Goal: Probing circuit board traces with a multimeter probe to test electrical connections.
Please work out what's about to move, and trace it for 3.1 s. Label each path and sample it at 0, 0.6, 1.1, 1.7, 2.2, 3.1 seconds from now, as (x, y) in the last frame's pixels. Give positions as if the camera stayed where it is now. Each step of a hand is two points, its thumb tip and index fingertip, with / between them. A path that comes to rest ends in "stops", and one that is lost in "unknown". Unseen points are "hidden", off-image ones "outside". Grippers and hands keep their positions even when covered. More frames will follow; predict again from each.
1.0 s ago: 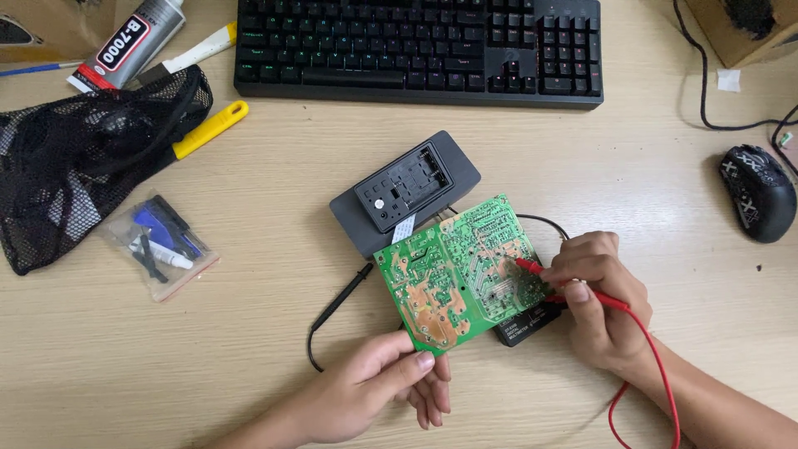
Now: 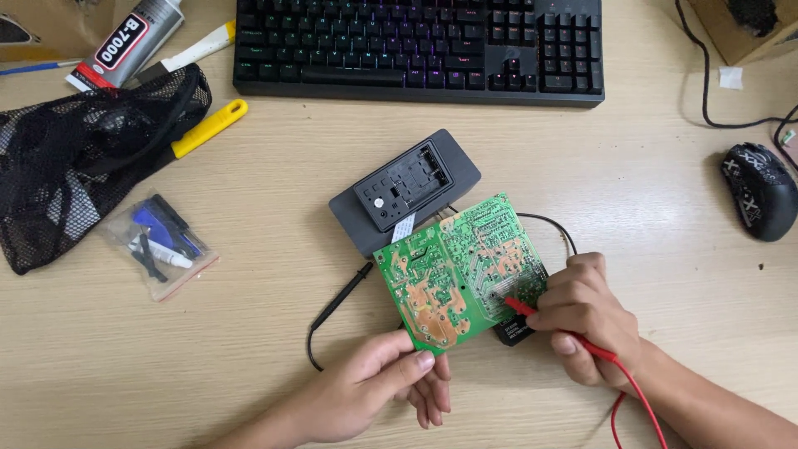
red multimeter probe: (525, 309) (519, 318) (515, 319) (498, 321) (503, 299) (529, 269)
right hand: (560, 337)/(534, 323) (557, 347)/(529, 331) (553, 349)/(527, 331) (530, 353)/(507, 331) (536, 330)/(514, 311) (571, 286)/(548, 281)

